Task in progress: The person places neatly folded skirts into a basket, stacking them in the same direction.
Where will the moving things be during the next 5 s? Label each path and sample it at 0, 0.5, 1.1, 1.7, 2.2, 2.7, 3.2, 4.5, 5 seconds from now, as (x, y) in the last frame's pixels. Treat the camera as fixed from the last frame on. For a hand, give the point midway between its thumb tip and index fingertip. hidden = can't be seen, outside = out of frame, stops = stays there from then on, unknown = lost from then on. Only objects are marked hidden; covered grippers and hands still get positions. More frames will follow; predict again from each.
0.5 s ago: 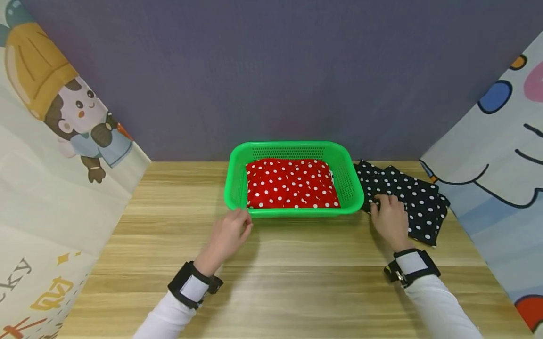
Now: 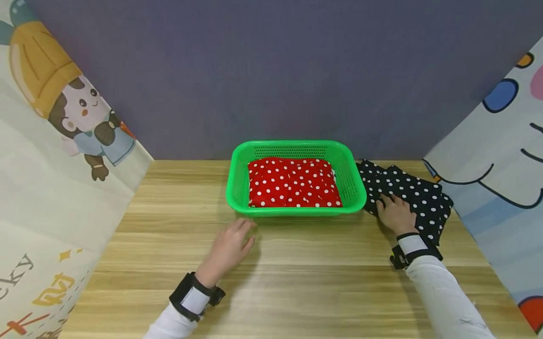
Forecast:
folded black polka-dot skirt: (406, 199) (408, 210) (409, 234) (407, 257) (394, 262) (366, 261) (343, 263) (297, 266) (297, 266)
left hand: (256, 233) (261, 237) (264, 240) (270, 243) (275, 247) (286, 256) (299, 271) (259, 273) (250, 265)
right hand: (385, 199) (390, 212) (399, 239) (397, 266) (383, 274) (354, 274) (330, 277) (342, 261) (346, 258)

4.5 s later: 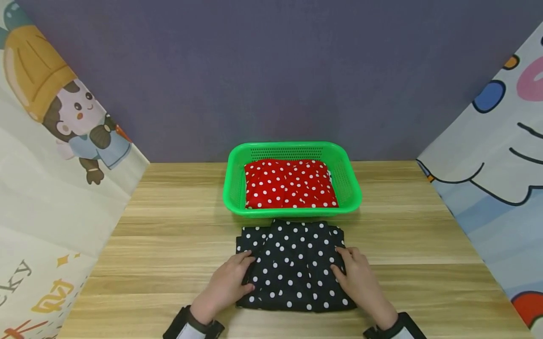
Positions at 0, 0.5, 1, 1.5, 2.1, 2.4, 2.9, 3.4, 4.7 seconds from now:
folded black polka-dot skirt: (294, 266) (294, 267) (294, 266) (293, 268) (296, 268) (296, 258) (297, 225) (294, 196) (292, 174)
left hand: (256, 275) (248, 266) (249, 265) (249, 268) (250, 273) (248, 267) (250, 230) (250, 201) (254, 171)
right hand: (338, 260) (342, 257) (340, 258) (338, 260) (347, 263) (350, 255) (348, 220) (342, 190) (330, 162)

